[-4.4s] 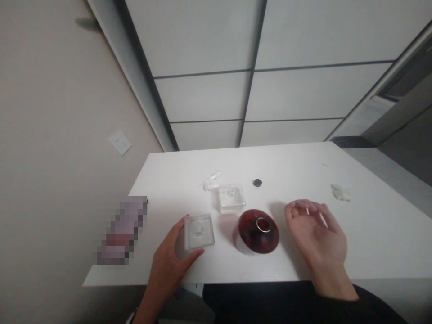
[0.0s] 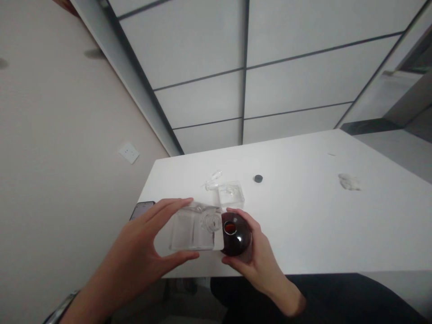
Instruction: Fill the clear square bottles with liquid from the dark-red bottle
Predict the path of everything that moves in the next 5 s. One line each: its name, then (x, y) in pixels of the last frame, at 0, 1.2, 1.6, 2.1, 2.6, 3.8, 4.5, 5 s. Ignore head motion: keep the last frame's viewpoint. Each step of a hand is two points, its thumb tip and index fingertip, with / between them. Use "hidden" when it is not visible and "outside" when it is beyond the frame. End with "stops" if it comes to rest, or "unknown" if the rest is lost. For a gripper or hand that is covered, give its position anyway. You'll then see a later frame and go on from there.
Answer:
left hand: (199, 250)/(192, 203) (194, 250)/(196, 200) (193, 251)/(197, 199) (192, 242)/(195, 198) (191, 244)/(195, 198) (194, 245)/(196, 197) (197, 242)/(198, 199) (198, 241)/(200, 200)

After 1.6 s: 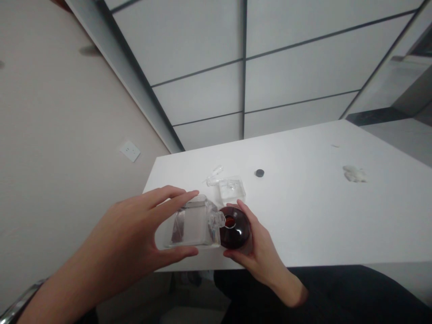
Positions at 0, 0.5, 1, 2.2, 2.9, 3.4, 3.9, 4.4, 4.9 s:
left hand: (194, 245)/(197, 194) (193, 237)/(194, 193) (192, 239)/(194, 193) (194, 239)/(196, 193) (197, 237)/(198, 194) (198, 235)/(200, 195) (197, 235)/(202, 194) (199, 230)/(204, 192) (194, 228)/(202, 193)

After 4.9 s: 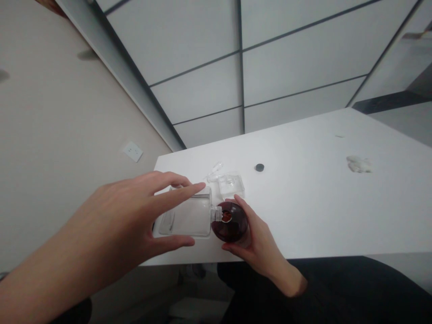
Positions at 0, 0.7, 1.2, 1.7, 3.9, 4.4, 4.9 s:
clear square glass bottle: (186, 213) (187, 214) (190, 213) (195, 212) hidden hidden (236, 221)
left hand: (190, 222)/(198, 189) (190, 221)/(203, 188) (193, 221)/(206, 190) (200, 221)/(210, 190) unknown

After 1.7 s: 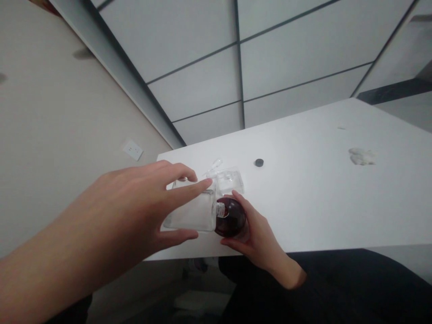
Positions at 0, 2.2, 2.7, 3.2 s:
clear square glass bottle: (191, 208) hidden hidden (232, 216)

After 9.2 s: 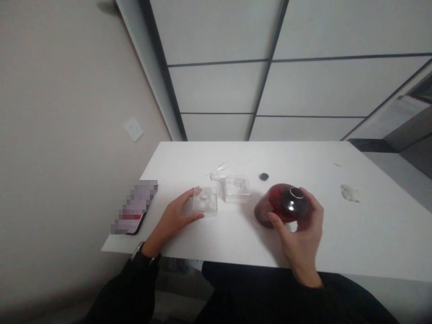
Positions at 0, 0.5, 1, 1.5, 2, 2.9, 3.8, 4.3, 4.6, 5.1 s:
dark-red round bottle: (283, 208) (290, 207) (310, 204) (304, 201) (302, 200) (282, 206) (260, 218) stops
clear square glass bottle: (237, 188) (237, 188) (237, 188) (237, 188) (237, 188) (249, 203) (235, 205) stops
left hand: (202, 212)/(198, 190) (198, 207)/(186, 177) (163, 188)/(161, 182) (178, 192)/(170, 174) (231, 200)/(231, 175) (249, 223)/(242, 180) (239, 219)/(243, 200) (237, 225)/(246, 201) (235, 226)/(247, 204) (232, 224)/(249, 204)
right hand: (267, 210)/(298, 189) (274, 207)/(309, 187) (292, 203)/(331, 187) (288, 199)/(322, 183) (287, 199)/(318, 182) (270, 214)/(289, 188) (247, 236)/(258, 197) (243, 242)/(258, 192) stops

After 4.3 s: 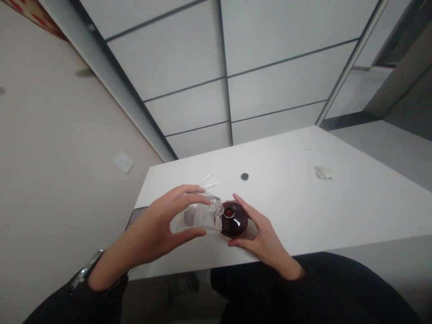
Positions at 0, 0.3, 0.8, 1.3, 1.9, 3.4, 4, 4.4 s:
left hand: (204, 228)/(211, 206) (203, 229)/(211, 208) (202, 228)/(213, 207) (203, 227)/(216, 206) (203, 226)/(216, 205) (205, 226)/(221, 204) (205, 226)/(221, 203) (203, 224)/(224, 202)

